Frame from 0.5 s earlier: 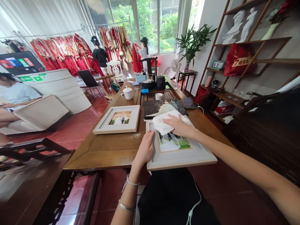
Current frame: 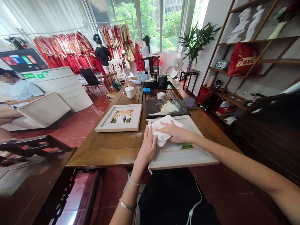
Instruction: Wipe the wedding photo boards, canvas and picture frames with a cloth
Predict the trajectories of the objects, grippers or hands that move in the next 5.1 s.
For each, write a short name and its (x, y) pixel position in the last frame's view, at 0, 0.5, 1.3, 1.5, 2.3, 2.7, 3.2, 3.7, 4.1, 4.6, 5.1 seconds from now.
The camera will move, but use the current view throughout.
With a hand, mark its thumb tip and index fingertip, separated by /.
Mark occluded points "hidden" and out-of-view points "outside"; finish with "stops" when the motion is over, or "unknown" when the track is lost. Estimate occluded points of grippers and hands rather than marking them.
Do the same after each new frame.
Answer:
white cloth: (165, 129) (167, 137) (196, 129) (190, 119) (207, 155) (193, 129) (187, 127) (187, 123) (187, 119) (187, 145) (200, 148)
left hand: (156, 136)/(153, 127) (151, 131)/(152, 127) (153, 140)/(155, 128) (153, 140)/(156, 129) (152, 140)/(155, 128) (153, 140)/(157, 129) (153, 140)/(157, 130) (153, 140)/(157, 130) (154, 141)/(158, 130) (153, 139)/(158, 131) (153, 138)/(158, 131)
right hand: (171, 137)/(155, 134) (175, 146)/(157, 142) (207, 140)/(187, 135) (192, 127)/(181, 122) (216, 166)/(188, 158) (195, 138)/(179, 130) (190, 135)/(175, 131) unknown

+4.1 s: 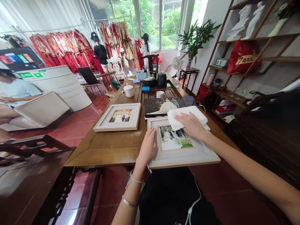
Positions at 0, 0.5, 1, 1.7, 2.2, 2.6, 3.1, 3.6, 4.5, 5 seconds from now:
white cloth: (186, 118) (186, 143) (199, 146) (179, 136) (182, 127) (184, 121) (179, 140) (191, 141) (179, 146) (183, 131)
right hand: (188, 125)/(174, 120) (194, 152)/(174, 147) (208, 155)/(185, 151) (188, 145)/(168, 140) unknown

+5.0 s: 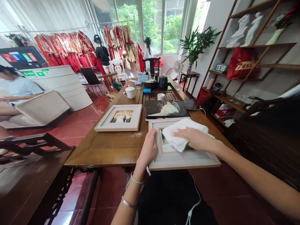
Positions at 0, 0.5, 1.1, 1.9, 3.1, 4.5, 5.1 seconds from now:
white cloth: (183, 133) (177, 123) (170, 137) (196, 132) (196, 144) (196, 144) (184, 128)
left hand: (153, 140)/(156, 130) (153, 139)/(156, 130) (157, 134)/(154, 127) (159, 138)/(156, 129) (158, 138)/(159, 130) (156, 139)/(159, 132) (154, 141)/(159, 132)
right hand: (189, 140)/(173, 139) (181, 130)/(166, 126) (176, 146)/(161, 146) (201, 141)/(185, 138) (199, 149)/(184, 148) (202, 154)/(182, 150) (188, 133)/(173, 129)

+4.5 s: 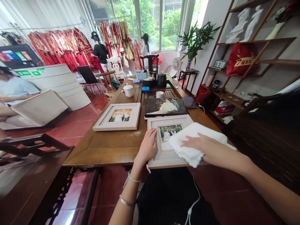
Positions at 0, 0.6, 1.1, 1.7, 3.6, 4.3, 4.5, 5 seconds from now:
white cloth: (195, 142) (183, 125) (193, 152) (180, 118) hidden (166, 124) (164, 124) (173, 150)
left hand: (155, 138)/(158, 130) (153, 140)/(158, 130) (153, 139)/(159, 130) (153, 140)/(158, 131) (152, 140)/(158, 131) (154, 139)/(157, 128) (153, 135)/(150, 123) (153, 134)/(152, 127)
right hand: (201, 152)/(182, 148) (187, 131)/(172, 127) (198, 157)/(179, 155) (184, 124)/(172, 117) unknown

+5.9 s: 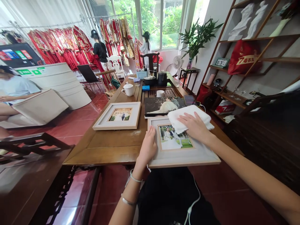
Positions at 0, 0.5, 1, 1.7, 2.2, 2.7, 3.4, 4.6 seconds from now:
white cloth: (188, 119) (197, 137) (196, 136) (191, 134) (189, 142) (183, 119) hidden (187, 158)
right hand: (190, 127)/(177, 120) (202, 147)/(183, 140) (200, 144)/(182, 139) (197, 143)/(180, 140) (194, 148)/(180, 148) (186, 127)/(172, 122) unknown

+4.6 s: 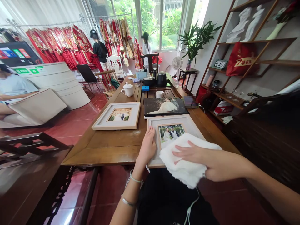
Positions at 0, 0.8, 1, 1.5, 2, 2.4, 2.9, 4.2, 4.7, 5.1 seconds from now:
white cloth: (187, 158) (181, 118) (179, 117) (183, 154) (185, 130) (173, 120) hidden (167, 129) (191, 154) (190, 125)
left hand: (152, 139)/(156, 127) (152, 139)/(157, 127) (152, 139)/(156, 128) (152, 139)/(156, 127) (153, 139)/(157, 127) (153, 139)/(156, 127) (152, 139)/(156, 127) (154, 133)/(154, 126) (154, 135)/(155, 128) (153, 137)/(155, 128)
right hand: (201, 171)/(172, 161) (184, 125)/(170, 117) (181, 125)/(167, 117) (198, 164)/(171, 161) (191, 139)/(173, 133) (176, 128)/(163, 123) unknown

